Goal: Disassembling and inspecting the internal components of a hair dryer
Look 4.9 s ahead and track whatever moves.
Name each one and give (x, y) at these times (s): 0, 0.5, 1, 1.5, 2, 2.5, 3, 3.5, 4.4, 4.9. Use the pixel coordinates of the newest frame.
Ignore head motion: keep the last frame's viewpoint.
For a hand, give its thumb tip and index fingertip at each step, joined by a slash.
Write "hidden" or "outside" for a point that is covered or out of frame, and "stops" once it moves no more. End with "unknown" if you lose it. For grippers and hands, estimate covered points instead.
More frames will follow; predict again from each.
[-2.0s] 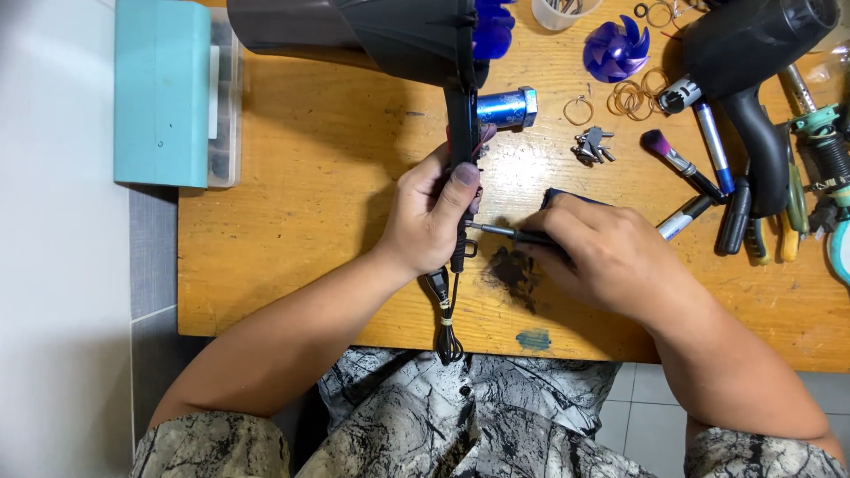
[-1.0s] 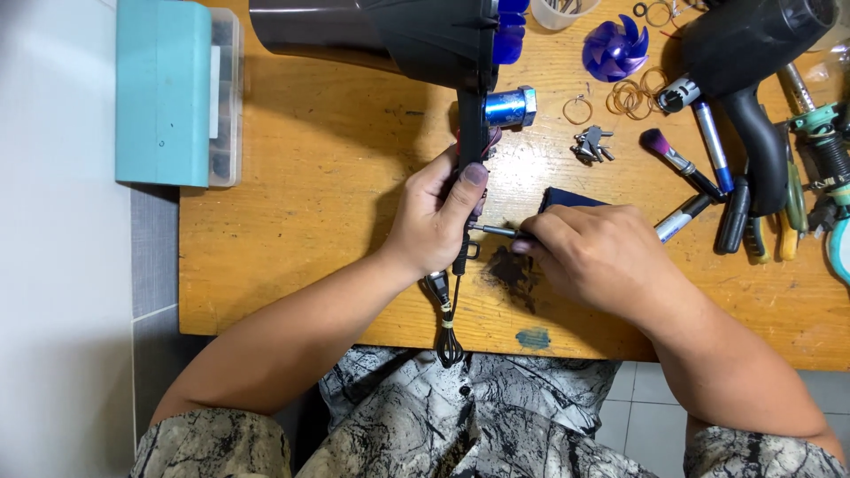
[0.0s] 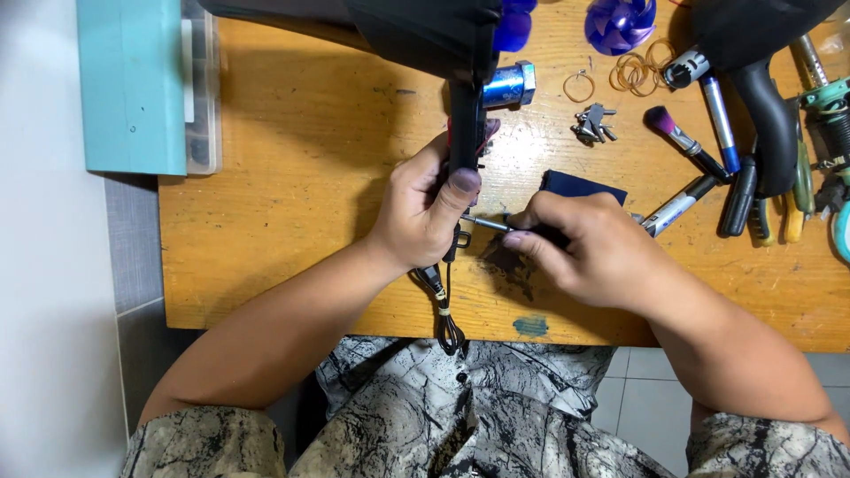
hair dryer front half with blue fan and cord: (425, 46) (407, 46) (436, 77) (457, 74) (466, 75) (459, 86) (488, 85) (536, 94) (538, 108) (550, 113)
slim gray screwdriver: (507, 228) (504, 222) (506, 235) (503, 227) (503, 234) (521, 218) (513, 131) stops
left hand: (470, 170)/(479, 176) (462, 168)/(486, 143) (488, 202)/(494, 182) (473, 162)/(489, 166) (486, 181)/(491, 177) (469, 161)/(474, 168) (490, 172)/(497, 136) (512, 194)/(522, 146) (500, 207)/(528, 172) (505, 215)/(536, 175)
right hand: (516, 240)/(524, 240) (522, 233)/(532, 233) (513, 240)/(525, 250) (524, 241)/(533, 243) (515, 248)/(524, 242) (558, 231)/(577, 214) (554, 182)/(576, 151) (548, 179)/(560, 121) (546, 186)/(551, 150) (550, 184)/(569, 169)

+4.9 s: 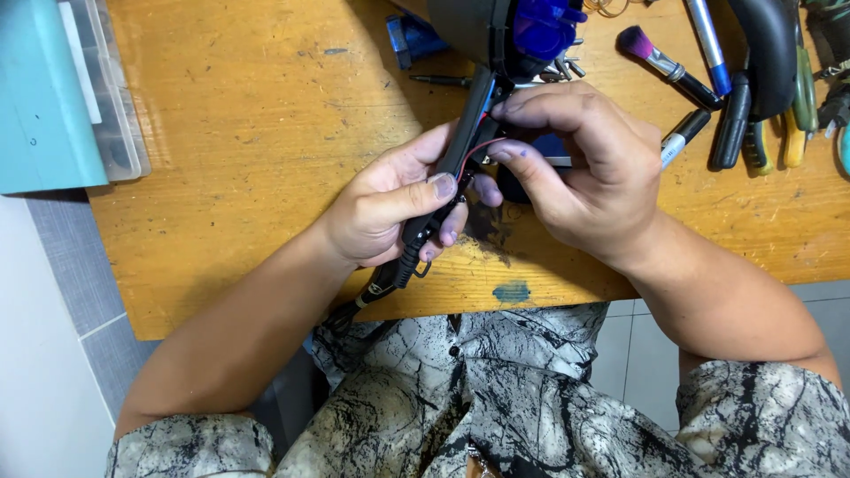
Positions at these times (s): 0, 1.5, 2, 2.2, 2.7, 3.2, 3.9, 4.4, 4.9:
hair dryer front half with blue fan and cord: (491, 53) (503, 51) (499, 47) (509, 65) (476, 46) (406, 0) (282, 10) outside outside
black hair dryer rear housing: (768, 40) (768, 40) (768, 40) (768, 40) (768, 40) outside outside (459, 100) (364, 113)
metal tweezers: (558, 161) (558, 161) (558, 161) (558, 161) (558, 161) (558, 161) (558, 161) (558, 151) (557, 142)
left hand: (452, 183)/(490, 129) (471, 174)/(459, 98) (469, 186)/(458, 100) (473, 212)/(488, 136) (451, 211)/(491, 156) (431, 175)/(450, 91) (358, 115)/(338, 59) (481, 247)/(433, 145) (408, 75)/(430, 57)
right hand: (497, 140)/(517, 120) (491, 130)/(501, 77) (507, 135)/(520, 73) (513, 156)/(555, 120) (495, 161)/(529, 151) (756, 8)/outside outside (544, 181)/(516, 136) (569, 159)/(577, 137)

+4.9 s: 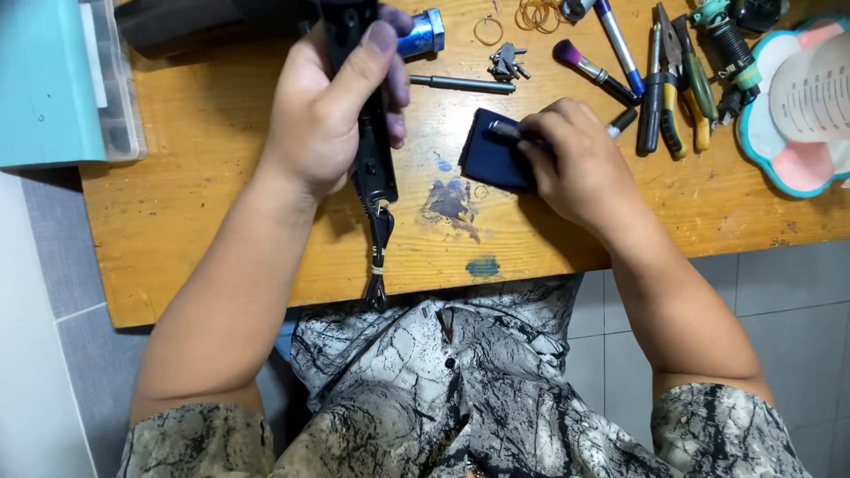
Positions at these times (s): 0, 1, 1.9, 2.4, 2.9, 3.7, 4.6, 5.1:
black hair dryer rear housing: (356, 46) (479, 36) (463, 30) (491, 72) (503, 108) (535, 125) (483, 34) (497, 57)
dark blue folded cloth: (499, 153) outside (549, 25) (569, 41) (554, 39) (552, 16) (511, 45) (543, 96)
metal tweezers: (511, 131) hidden (595, 58) stops
left hand: (387, 34)/(404, 34) (426, 107)/(447, 181) (400, 68)/(412, 184) (424, 109)/(444, 179) (437, 133)/(432, 215) (464, 175)/(470, 151) (435, 121)/(467, 132) (433, 108)/(458, 190)
right hand: (522, 147)/(527, 128) outside (589, 142)/outside (576, 156)/(586, 3) (605, 38)/(499, 28) (625, 56)/outside (445, 138)/(456, 56) (484, 142)/(487, 103)

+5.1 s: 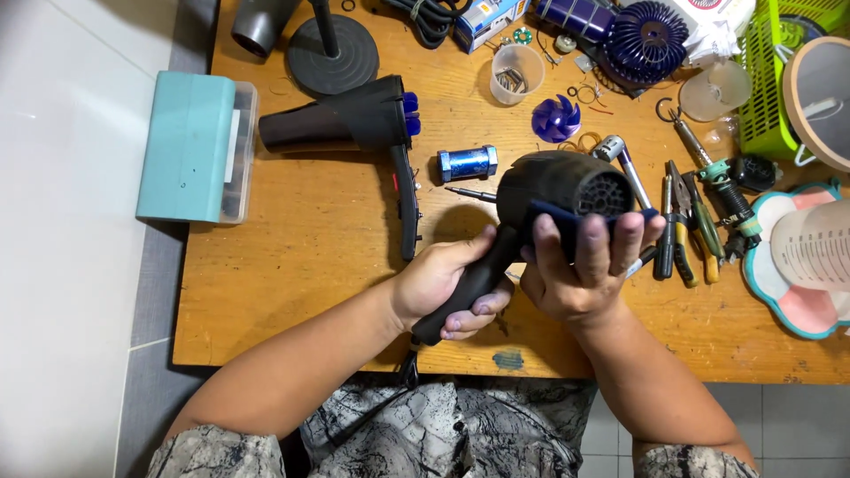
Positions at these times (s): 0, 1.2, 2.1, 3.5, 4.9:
black hair dryer rear housing: (547, 197) (507, 165) (478, 169) (483, 213) (442, 215)
dark blue folded cloth: (578, 223) (552, 221) (496, 258) hidden (583, 229)
left hand: (490, 222)/(504, 289) (465, 216)/(477, 270) (465, 232)/(489, 243) (496, 275)/(438, 175) (456, 246)/(417, 169)
right hand: (523, 250)/(531, 221) (542, 232)/(565, 183) (504, 261)/(505, 239) (517, 245)/(513, 234) (580, 203)/(548, 230)

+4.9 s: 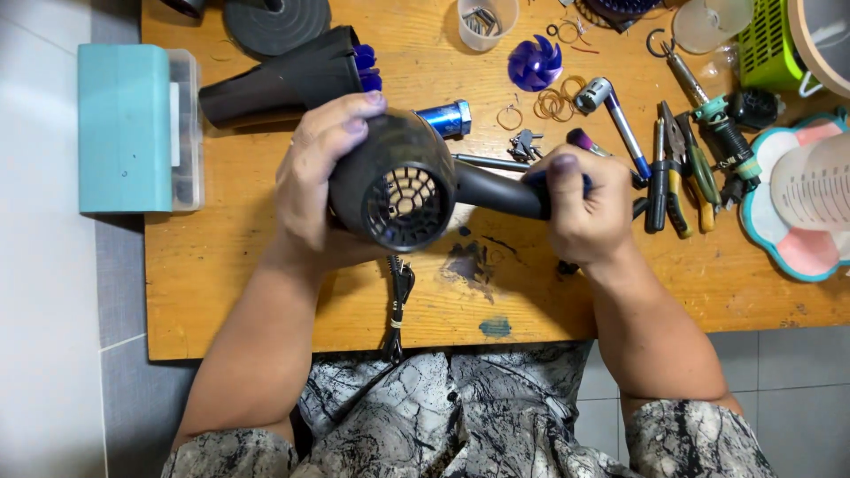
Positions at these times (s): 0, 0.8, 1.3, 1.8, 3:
hair dryer front half with blue fan and cord: (305, 80) (305, 80) (305, 80) (305, 80) (412, 112)
black hair dryer rear housing: (405, 183) (426, 182) (406, 166) (484, 110) (497, 122)
dark blue folded cloth: (564, 186) (597, 136) (660, 102) (615, 115) (615, 115)
left hand: (419, 218)/(362, 133) (447, 207)/(392, 152) (433, 224)/(356, 113) (375, 167)/(348, 118) (457, 180)/(457, 147)
right hand: (559, 158)/(529, 190) (624, 105)/(604, 121) (668, 76)/(707, 55) (501, 190)/(497, 150) (479, 176)/(494, 129)

